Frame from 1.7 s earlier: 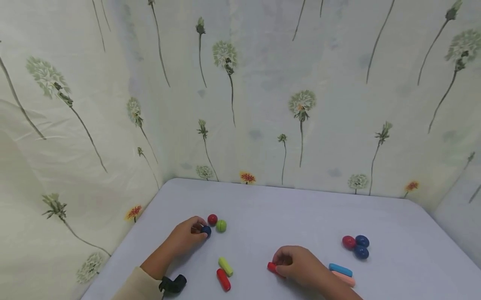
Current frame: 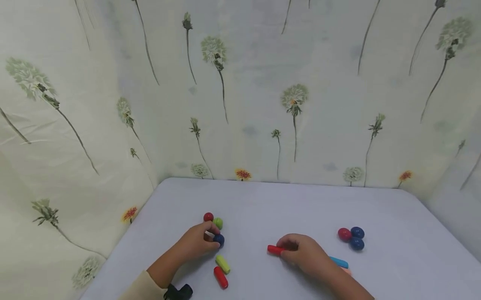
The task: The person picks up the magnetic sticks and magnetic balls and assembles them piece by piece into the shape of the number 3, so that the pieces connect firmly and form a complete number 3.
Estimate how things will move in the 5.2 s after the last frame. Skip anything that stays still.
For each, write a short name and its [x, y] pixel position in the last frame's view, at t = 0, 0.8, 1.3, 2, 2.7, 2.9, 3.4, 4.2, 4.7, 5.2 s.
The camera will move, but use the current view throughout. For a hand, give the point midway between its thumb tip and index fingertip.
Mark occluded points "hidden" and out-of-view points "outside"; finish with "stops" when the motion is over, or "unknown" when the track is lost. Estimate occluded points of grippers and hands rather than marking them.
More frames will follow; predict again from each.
dark blue magnetic ball: [219, 240] [239, 243] [252, 245] [257, 248] stops
left hand: [230, 237] [250, 239] [262, 241] stops
right hand: [287, 248] [287, 243] [286, 244] [284, 243] [283, 245] [284, 244] [296, 234] [343, 230] [356, 235] [362, 239]

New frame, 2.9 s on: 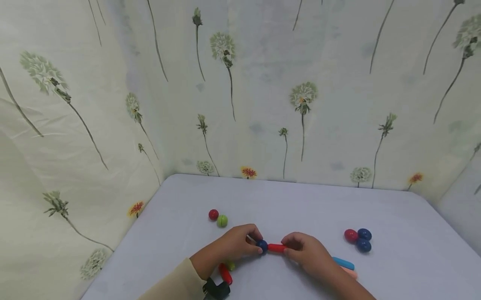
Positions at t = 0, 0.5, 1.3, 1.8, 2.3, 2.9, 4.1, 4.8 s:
dark blue magnetic ball: [364, 246] [364, 246] [364, 246] [365, 245] [368, 245] [368, 245] [341, 241] [313, 240]
right hand: [289, 243] [301, 234] [350, 231] [363, 237] [369, 241] [371, 241] [343, 235] [317, 236]

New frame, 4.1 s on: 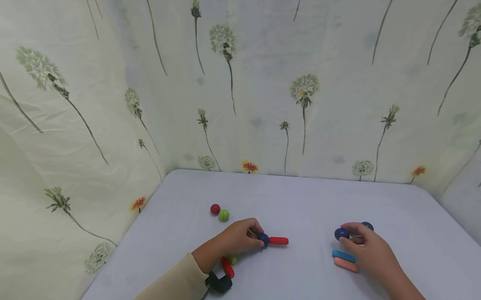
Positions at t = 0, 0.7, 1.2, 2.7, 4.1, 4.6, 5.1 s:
dark blue magnetic ball: [342, 235] [314, 234] [299, 237] [294, 241] stops
right hand: [344, 229] [318, 230] [303, 234] [298, 238] [343, 244] [348, 252] [348, 258]

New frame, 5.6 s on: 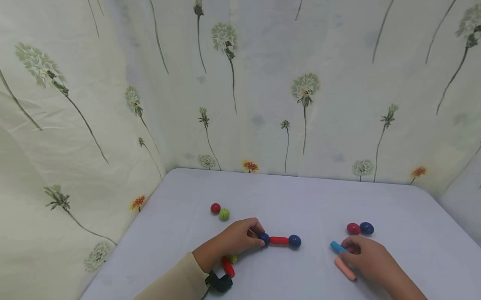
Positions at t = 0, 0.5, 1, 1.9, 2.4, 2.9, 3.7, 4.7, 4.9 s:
light blue magnetic stick: [340, 249] [331, 239] [312, 228] [295, 224] stops
right hand: [345, 248] [336, 237] [319, 229] [301, 223] [301, 224] [302, 223] [325, 215] [357, 223] [355, 225]

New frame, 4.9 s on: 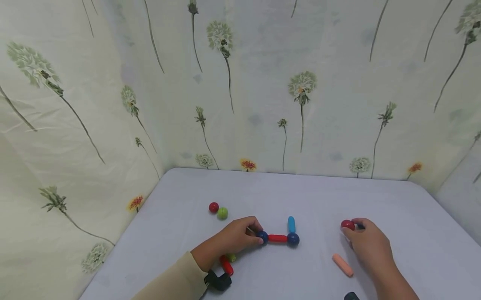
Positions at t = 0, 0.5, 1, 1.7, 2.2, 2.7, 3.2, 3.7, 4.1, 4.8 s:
red magnetic ball: [347, 226] [341, 226] [333, 226] [314, 219] [306, 213] [297, 211] [294, 212] [292, 213] stops
right hand: [353, 222] [349, 225] [341, 220] [322, 214] [313, 209] [306, 207] [302, 207] stops

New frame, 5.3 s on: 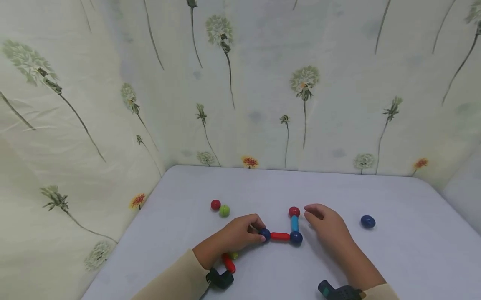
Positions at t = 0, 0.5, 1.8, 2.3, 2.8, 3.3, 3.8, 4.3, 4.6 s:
peach magnetic stick: [344, 262] [344, 262] [344, 262] [347, 264] [345, 261] [339, 251] [323, 237] [315, 216] [309, 207]
right hand: [310, 208] [315, 223] [343, 246] [351, 260] [346, 256] [342, 248] [332, 236] [322, 216] [317, 207]

